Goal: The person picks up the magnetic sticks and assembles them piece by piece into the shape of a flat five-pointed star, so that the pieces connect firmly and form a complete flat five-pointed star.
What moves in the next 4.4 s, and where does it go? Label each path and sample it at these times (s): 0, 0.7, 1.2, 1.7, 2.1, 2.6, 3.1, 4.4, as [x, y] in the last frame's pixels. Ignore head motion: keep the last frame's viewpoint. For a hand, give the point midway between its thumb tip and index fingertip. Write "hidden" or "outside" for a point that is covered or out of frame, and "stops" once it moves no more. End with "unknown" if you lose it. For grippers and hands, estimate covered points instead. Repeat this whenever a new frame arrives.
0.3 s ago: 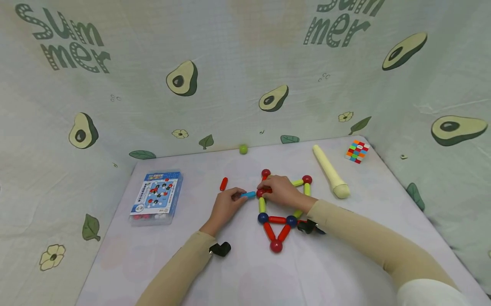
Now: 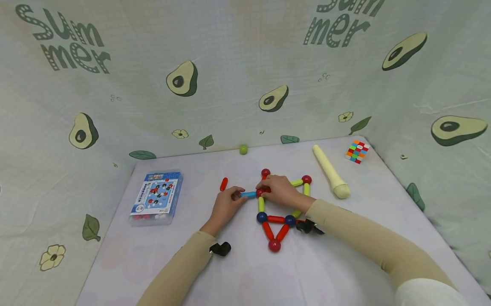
red magnetic stick: [224, 184] [224, 184] [224, 184] [224, 184] [224, 186] [229, 198] [235, 210] [247, 211]
left hand: [247, 196] [243, 197] [227, 189] [223, 186] [224, 189] [228, 200] [235, 214] [244, 213]

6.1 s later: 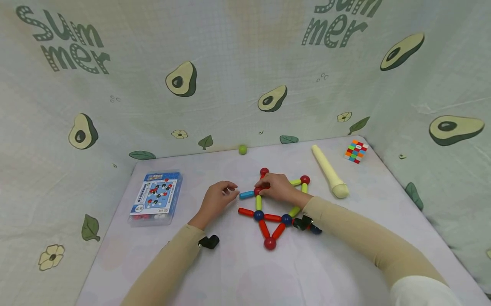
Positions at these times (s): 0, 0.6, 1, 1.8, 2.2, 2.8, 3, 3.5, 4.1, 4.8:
green magnetic ball: [242, 150] [242, 150] [242, 150] [242, 150] [245, 149] [246, 148] [246, 149] [243, 152] [241, 163] [234, 182]
left hand: [239, 192] [235, 170] [234, 164] [240, 155] [241, 152] [245, 148] [245, 149] [244, 151] [241, 163] [234, 183]

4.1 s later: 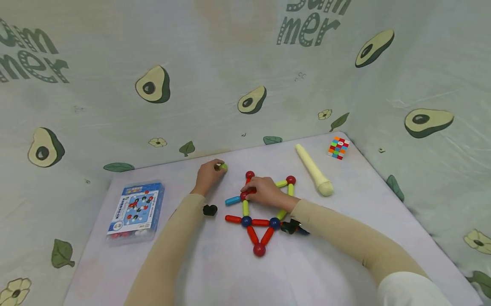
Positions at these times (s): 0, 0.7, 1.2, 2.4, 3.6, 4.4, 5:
green magnetic ball: [223, 167] [217, 188] [215, 201] [221, 205] [222, 211] stops
left hand: [224, 167] [218, 189] [216, 202] [219, 204] [222, 210] stops
right hand: [244, 196] [244, 197] [244, 197] [247, 215] [245, 225] stops

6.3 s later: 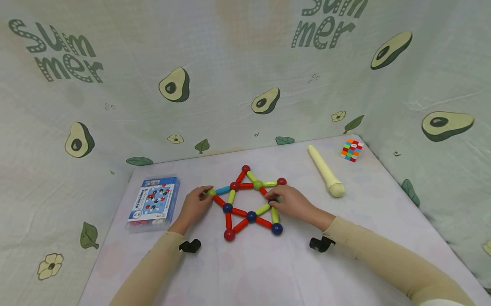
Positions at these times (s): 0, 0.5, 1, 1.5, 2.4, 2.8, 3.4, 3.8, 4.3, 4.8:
left hand: [213, 194] [224, 207] [228, 209] [230, 209] [209, 197] [210, 197] [214, 196] [233, 208] stops
right hand: [269, 204] [273, 203] [272, 203] [268, 202] [278, 186] [279, 183] [277, 185] [267, 194] [264, 203] [265, 204]

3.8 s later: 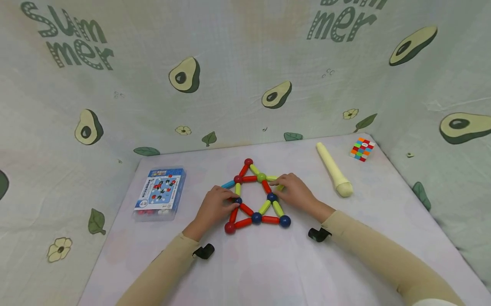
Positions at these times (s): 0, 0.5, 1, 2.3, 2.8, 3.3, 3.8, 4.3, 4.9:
left hand: [239, 203] [238, 203] [238, 204] [217, 192] [216, 192] [217, 192] [240, 202] stops
right hand: [274, 191] [271, 199] [272, 200] [286, 185] [288, 180] [288, 181] [273, 198] stops

